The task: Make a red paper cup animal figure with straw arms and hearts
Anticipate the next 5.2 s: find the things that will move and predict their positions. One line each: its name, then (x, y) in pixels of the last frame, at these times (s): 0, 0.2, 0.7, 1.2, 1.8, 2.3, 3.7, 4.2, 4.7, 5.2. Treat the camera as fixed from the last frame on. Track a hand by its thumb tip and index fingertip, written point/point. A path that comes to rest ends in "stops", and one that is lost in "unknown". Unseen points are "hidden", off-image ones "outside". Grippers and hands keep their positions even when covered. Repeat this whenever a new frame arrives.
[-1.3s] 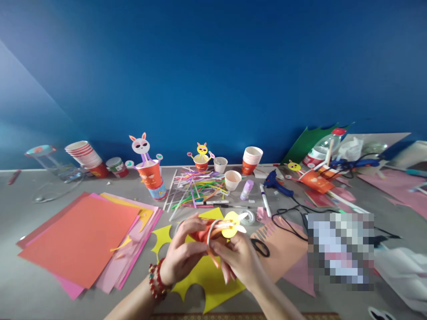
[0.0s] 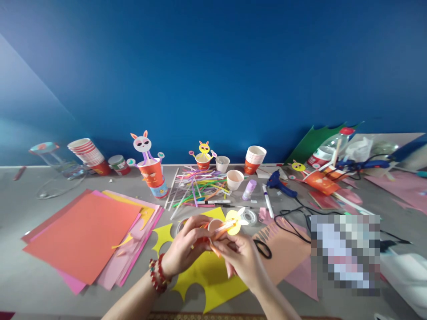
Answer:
red paper cup with orange straw arms: (209, 236) (209, 236) (207, 233) (206, 232) (208, 232) (209, 234) (207, 250) (206, 241) (208, 240) (208, 238)
yellow paper animal face: (233, 222) (232, 223) (230, 221) (228, 219) (229, 226) (230, 226) (226, 226) (226, 231) (230, 228) (222, 226)
left hand: (207, 243)/(213, 236) (207, 241)/(211, 236) (205, 240)/(208, 234) (206, 239)/(208, 232) (202, 246)/(206, 230) (205, 253)/(210, 223) (185, 243)/(202, 218) (209, 252)/(213, 253) (212, 255)/(214, 257) (211, 251)/(212, 254)
right hand: (213, 240)/(212, 251) (212, 241)/(210, 249) (208, 244)/(205, 246) (207, 241)/(206, 248) (207, 247)/(202, 247) (210, 248)/(205, 245) (219, 241)/(217, 242) (218, 238)/(214, 237) (216, 246)/(220, 256) (214, 246)/(219, 259)

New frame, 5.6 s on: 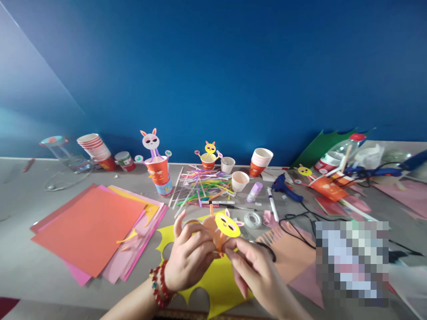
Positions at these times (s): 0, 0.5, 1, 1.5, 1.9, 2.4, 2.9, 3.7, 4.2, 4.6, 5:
red paper cup with orange straw arms: (213, 237) (212, 236) (211, 235) (210, 235) (213, 241) (212, 236) (212, 234) (213, 230) (215, 235) (218, 241) (215, 251)
yellow paper animal face: (228, 225) (227, 229) (223, 225) (219, 224) (224, 232) (225, 231) (224, 209) (221, 200) (223, 204) (226, 207) (220, 212)
left hand: (213, 246)/(217, 251) (214, 248)/(217, 248) (215, 245)/(220, 247) (214, 243)/(220, 250) (216, 250)/(221, 259) (214, 249)/(218, 260) (213, 245)/(209, 233) (215, 249)/(207, 213) (216, 254)/(212, 219) (219, 263)/(214, 217) (207, 232)/(213, 221)
right hand: (224, 249)/(219, 257) (220, 257)/(221, 259) (221, 254)/(222, 256) (226, 253)/(223, 245) (228, 253)/(227, 261) (225, 251)/(228, 266) (222, 243)/(223, 247) (224, 238)/(227, 208) (244, 221)/(233, 208) (232, 210)/(229, 203) (224, 210)/(222, 208)

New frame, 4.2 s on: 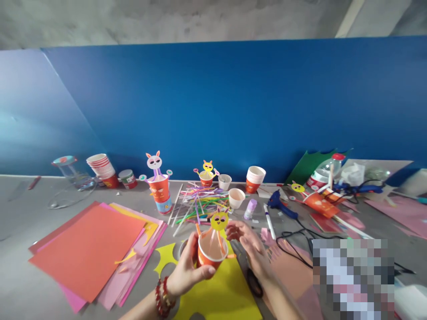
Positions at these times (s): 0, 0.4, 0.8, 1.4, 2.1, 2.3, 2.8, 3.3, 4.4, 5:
red paper cup with orange straw arms: (212, 252) (215, 258) (212, 269) (204, 276) (205, 279) (206, 279) (203, 280) (209, 282) (210, 289) (212, 290)
yellow paper animal face: (220, 220) (222, 224) (216, 229) (217, 240) (219, 248) (218, 249) (230, 254) (222, 240) stops
left hand: (213, 272)/(209, 236) (215, 281)/(212, 234) (204, 249)/(210, 238) (213, 246)/(214, 243) (218, 246)/(218, 253) (218, 248)/(221, 250) (217, 242)/(219, 253) (219, 246)/(221, 247) (219, 244)/(219, 253) (220, 247)/(220, 254)
right hand: (239, 237)/(229, 225) (227, 227)/(225, 219) (220, 226)/(219, 224) (223, 234)/(215, 237) (228, 242)/(221, 249) (226, 242)/(219, 249) (236, 249)/(234, 261) (223, 232)/(210, 230) (221, 233)/(204, 227) (220, 233)/(204, 226)

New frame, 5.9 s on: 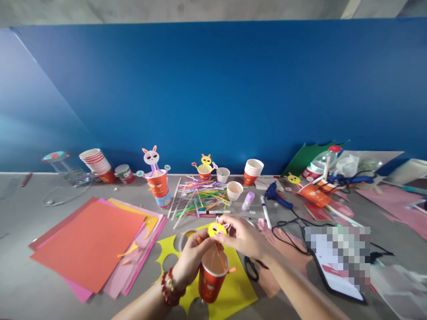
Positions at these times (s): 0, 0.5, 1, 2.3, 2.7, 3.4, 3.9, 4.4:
red paper cup with orange straw arms: (213, 276) (213, 279) (212, 280) (217, 280) (222, 258) stops
yellow paper animal face: (218, 231) (218, 232) (219, 233) (221, 234) (226, 217) (229, 218) (229, 218) hidden
left hand: (218, 237)/(221, 241) (220, 239)/(221, 243) (221, 241)/(223, 244) (217, 243)/(221, 242) (222, 267)/(225, 234) (223, 270)/(225, 237) stops
right hand: (217, 234)/(217, 227) (215, 230)/(221, 233) (217, 232)/(223, 234) (215, 233)/(224, 234) (233, 213)/(227, 209) (221, 221)/(224, 223) (221, 220)/(227, 226) unknown

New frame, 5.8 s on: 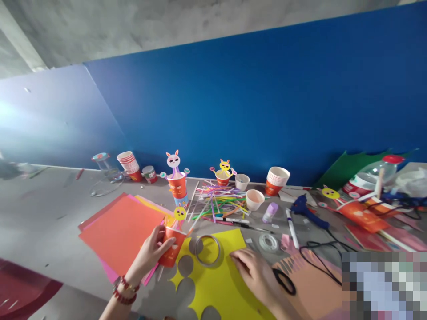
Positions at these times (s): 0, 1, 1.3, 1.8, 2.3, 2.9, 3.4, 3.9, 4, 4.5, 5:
yellow paper animal face: (181, 213) (170, 218) stops
pink paper sheet with cut edge: hidden hidden hidden hidden outside outside (329, 314) (325, 308) (324, 306) (349, 300) (360, 290)
peach paper sheet with oval cutouts: (310, 284) (310, 284) (310, 284) (310, 284) (310, 284) (310, 284) (310, 284) (310, 284) (310, 284) (321, 278) (303, 271)
black-handled scissors: (280, 277) (280, 277) (280, 277) (280, 277) (280, 277) (280, 277) (280, 277) (273, 269) (273, 264) (272, 261) (268, 257)
large thin tape ring: (207, 250) (207, 250) (207, 250) (213, 240) (213, 234) (210, 228) stops
left hand: (175, 236)/(171, 232) (160, 236)/(155, 234) (186, 247)/(188, 251) (213, 254)/(214, 258) (207, 244)/(213, 244) (210, 244)/(214, 236) outside/(267, 289) outside/(293, 304) outside/(292, 299) outside/(287, 294) outside/(284, 276)
right hand: (236, 258)/(229, 260) (239, 255)/(238, 261) (239, 268)/(234, 255) (245, 271)/(236, 255) (260, 261)/(249, 246) (305, 311)/(306, 284) unknown

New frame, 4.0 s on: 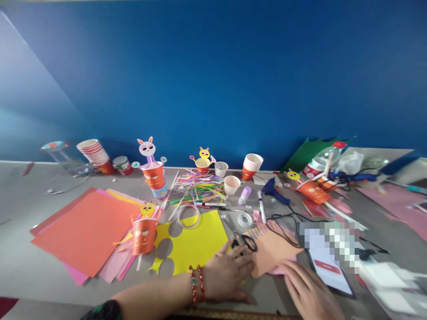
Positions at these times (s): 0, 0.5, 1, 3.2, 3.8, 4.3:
pink paper sheet with cut edge: (282, 268) (300, 261) (309, 252) hidden (338, 257) (236, 257)
peach paper sheet with oval cutouts: (272, 247) (280, 248) (267, 243) (282, 277) (277, 261) (282, 255)
black-handled scissors: (243, 242) (242, 239) (240, 235) (242, 231) stops
left hand: (257, 304)/(259, 265) (257, 297)/(255, 262) (259, 292)/(253, 248) (263, 293)/(255, 262) (261, 265)/(262, 248) (219, 236)/(226, 230)
right hand: (292, 280)/(277, 270) (329, 273)/(317, 267) (319, 248)/(315, 240) unknown

